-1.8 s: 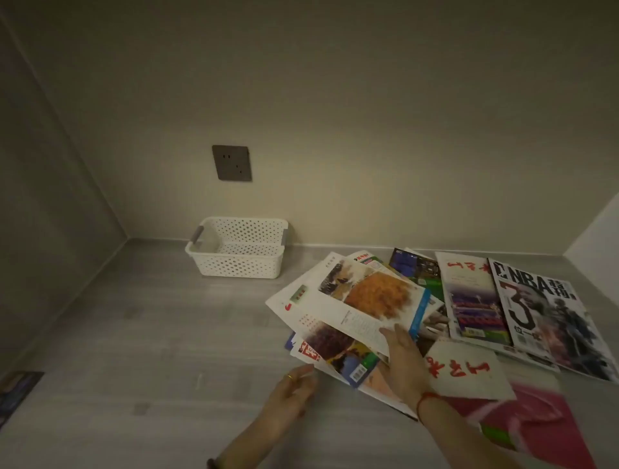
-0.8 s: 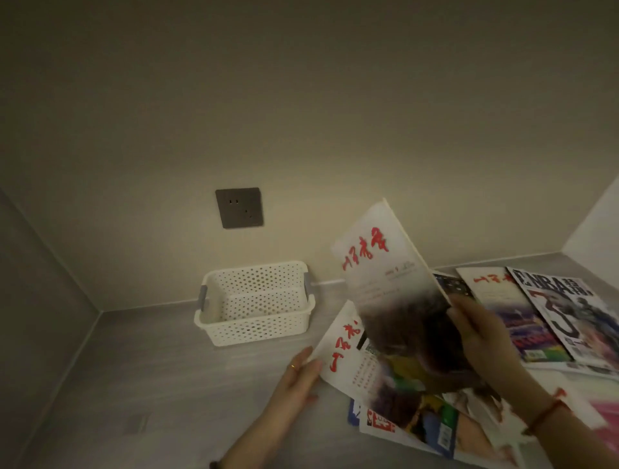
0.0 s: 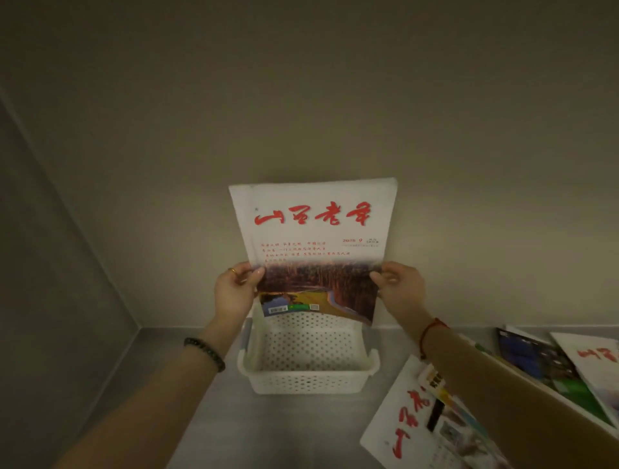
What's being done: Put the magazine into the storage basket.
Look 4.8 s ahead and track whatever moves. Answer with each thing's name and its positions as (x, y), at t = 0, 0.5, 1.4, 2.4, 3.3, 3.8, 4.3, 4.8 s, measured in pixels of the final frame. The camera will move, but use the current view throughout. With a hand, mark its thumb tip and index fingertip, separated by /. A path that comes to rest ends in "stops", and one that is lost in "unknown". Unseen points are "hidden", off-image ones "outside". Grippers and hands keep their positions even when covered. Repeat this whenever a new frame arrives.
white magazine with red calligraphy and forest photo: (314, 251) (309, 281) (317, 238) stops
Special Focus magazine with red and blue sky cover: (450, 396) (450, 396) (563, 433) outside (310, 278) (307, 292) (308, 293) (303, 292)
left hand: (260, 269)/(260, 266) (262, 292)/(258, 294) (380, 361)/(391, 377) (483, 393)/(477, 396) (268, 290)/(267, 286) (268, 299)/(261, 300) (301, 324)/(299, 328) (452, 436)/(464, 466)
right hand: (371, 274)/(372, 280) (354, 299)/(353, 299) (530, 442)/(532, 415) outside/(618, 415) (358, 298)/(355, 295) (347, 306)/(342, 312) (436, 326)/(428, 311) outside/(526, 440)

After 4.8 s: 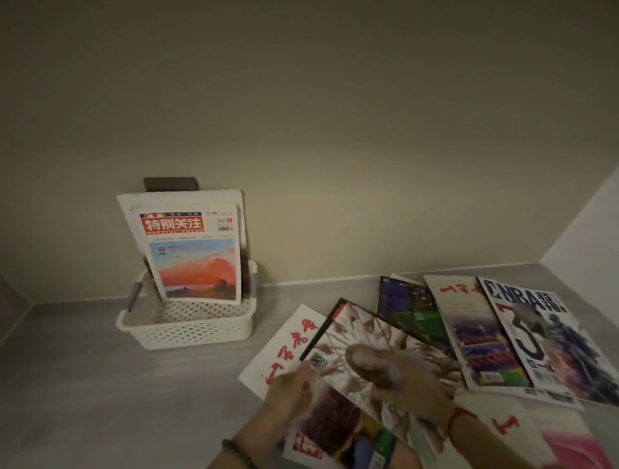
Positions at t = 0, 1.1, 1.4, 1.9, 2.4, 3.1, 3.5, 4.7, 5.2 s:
magazine with girl surrounded by hands: (382, 377) (356, 387) (335, 365) (247, 275) (211, 242) (204, 268) (191, 262) stops
English magazine with pink title and woman in blue: (334, 311) (334, 311) (334, 311) (334, 311) (334, 311) (334, 311) (334, 311) (380, 355) (356, 319)
left hand: (308, 361)/(313, 382) (325, 397)/(315, 380) (295, 365)/(287, 331) (241, 311)/(237, 277) (126, 245)/(135, 240) (152, 265)/(146, 270) (157, 272)/(145, 275) (355, 376)/(354, 377) (344, 319)/(354, 329)
right hand: (372, 392)/(372, 357) (336, 422)/(330, 387) (360, 370)/(369, 360) (224, 343)/(214, 319) (224, 254)/(218, 248) (229, 264)/(230, 276) (256, 281)/(252, 273) (417, 377)/(445, 358) (402, 352)/(400, 357)

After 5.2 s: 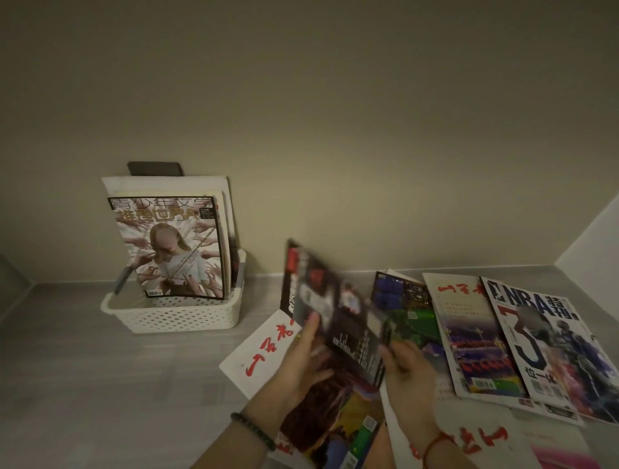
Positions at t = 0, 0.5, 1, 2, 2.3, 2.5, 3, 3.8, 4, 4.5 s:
white magazine with red calligraphy and forest photo: (169, 184) (169, 184) (179, 186) (195, 189) (178, 178) (192, 188) (184, 182) stops
Special Focus magazine with red and blue sky cover: (174, 192) (174, 192) (178, 194) (186, 197) (165, 184) (175, 192) (160, 191) hidden hidden hidden
magazine with girl surrounded by hands: (172, 248) (172, 248) (172, 248) (218, 267) hidden hidden hidden hidden hidden hidden
English magazine with pink title and woman in blue: (334, 314) (268, 322) (210, 221) (214, 257) (204, 244) (209, 251) (172, 245) stops
white magazine with red calligraphy and forest photo: (305, 396) (305, 396) (305, 396) (305, 396) (305, 396) (305, 396) (305, 396) (304, 385) (306, 364) (194, 208)
left hand: (319, 314)/(333, 324) (219, 333)/(234, 315) (116, 226)/(121, 227) (150, 242)/(146, 236) (140, 237)/(138, 229) (145, 236)/(144, 232) (140, 262)/(131, 258) (286, 385)/(280, 365) (290, 357)/(285, 332) (121, 207)/(125, 196)
right hand: (381, 351)/(377, 357) (283, 329)/(305, 300) (209, 228)/(209, 233) (219, 243)/(230, 238) (216, 227)/(224, 229) (221, 236)/(223, 234) (280, 274)/(285, 257) (322, 430)/(319, 387) (337, 377)/(353, 334) (263, 233)/(260, 227)

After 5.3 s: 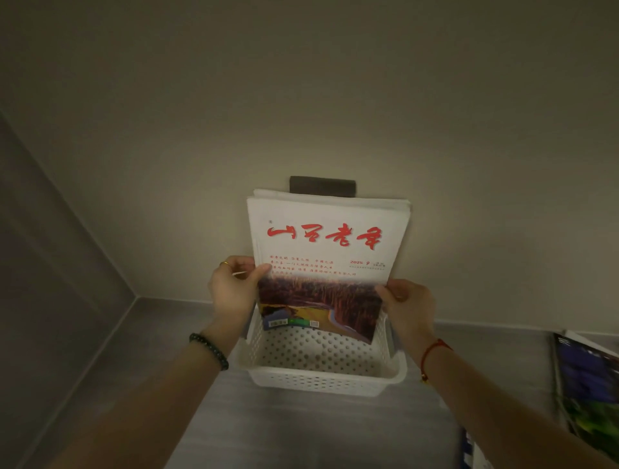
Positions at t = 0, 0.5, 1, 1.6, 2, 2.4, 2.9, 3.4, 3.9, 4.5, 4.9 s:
white magazine with red calligraphy and forest photo: (324, 269) (312, 265) (281, 358) (281, 358) (281, 358) (281, 358) (281, 358) (300, 360) (293, 266) (397, 240) (337, 208)
NBA magazine with large 3: outside outside outside outside outside outside outside (588, 350) (479, 207) (320, 273) (329, 276)
left hand: (267, 264)/(257, 265) (307, 291)/(292, 292) outside outside outside unknown
right hand: (379, 285)/(377, 286) (451, 349)/(441, 333) outside outside outside unknown

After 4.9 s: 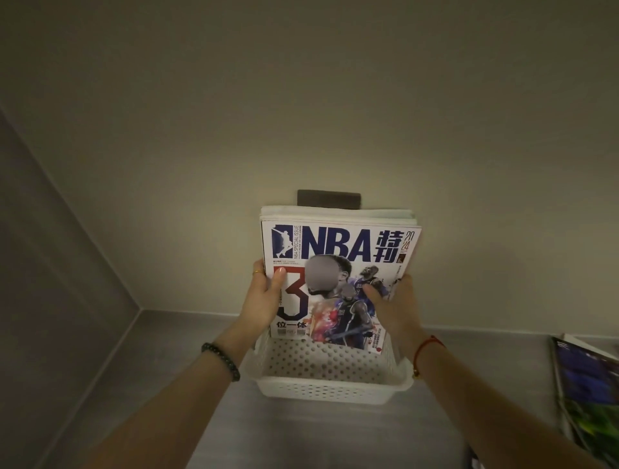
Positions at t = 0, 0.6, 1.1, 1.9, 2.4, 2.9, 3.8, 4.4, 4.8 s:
NBA magazine with large 3: (334, 285) (328, 283) (307, 279) stops
magazine with red calligraphy and purple night scene: outside outside outside outside outside outside (331, 256) (324, 285) (303, 278)
left hand: (280, 267)/(275, 257) (278, 270)/(257, 264) (358, 331)/(343, 330) outside outside outside/(590, 458) (280, 266)/(268, 265) (279, 292)/(261, 303) (374, 334)/(364, 355)
right hand: (366, 286)/(383, 274) (382, 297)/(391, 278) (579, 466)/(568, 432) outside outside outside (407, 275)/(399, 281) (390, 302)/(394, 300) (521, 386)/(516, 373)

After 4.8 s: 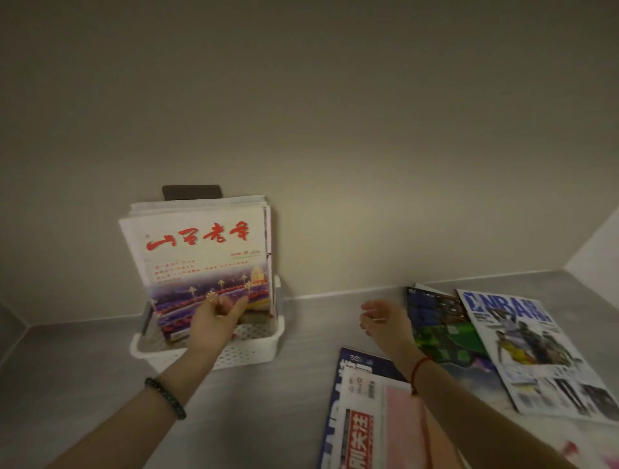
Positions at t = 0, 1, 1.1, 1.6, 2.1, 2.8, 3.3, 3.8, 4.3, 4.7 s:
NBA magazine with blue title and group of players: (532, 350) (574, 355) (576, 356) (536, 401) (404, 356) (214, 253) (218, 274) (202, 272) stops
magazine with red calligraphy and green landscape: (474, 372) (474, 372) (474, 372) (474, 372) (474, 372) (474, 372) (474, 372) (474, 372) (501, 415) (498, 419)
left hand: (244, 297)/(231, 313) (484, 367)/(476, 369) (493, 367)/(484, 370) (468, 391)/(455, 357) (368, 353)/(364, 311) (145, 265)/(144, 256) (155, 287)/(137, 288) (270, 332)/(266, 332) (419, 399)/(414, 391) (414, 397)/(410, 392)
right hand: (362, 319)/(359, 311) (521, 390)/(521, 363) (528, 387)/(514, 360) (486, 445)/(468, 408) (420, 338)/(422, 324) (266, 245)/(263, 241) (265, 269)/(261, 270) (395, 366)/(393, 346) (445, 427)/(473, 392) (512, 412)/(532, 383)

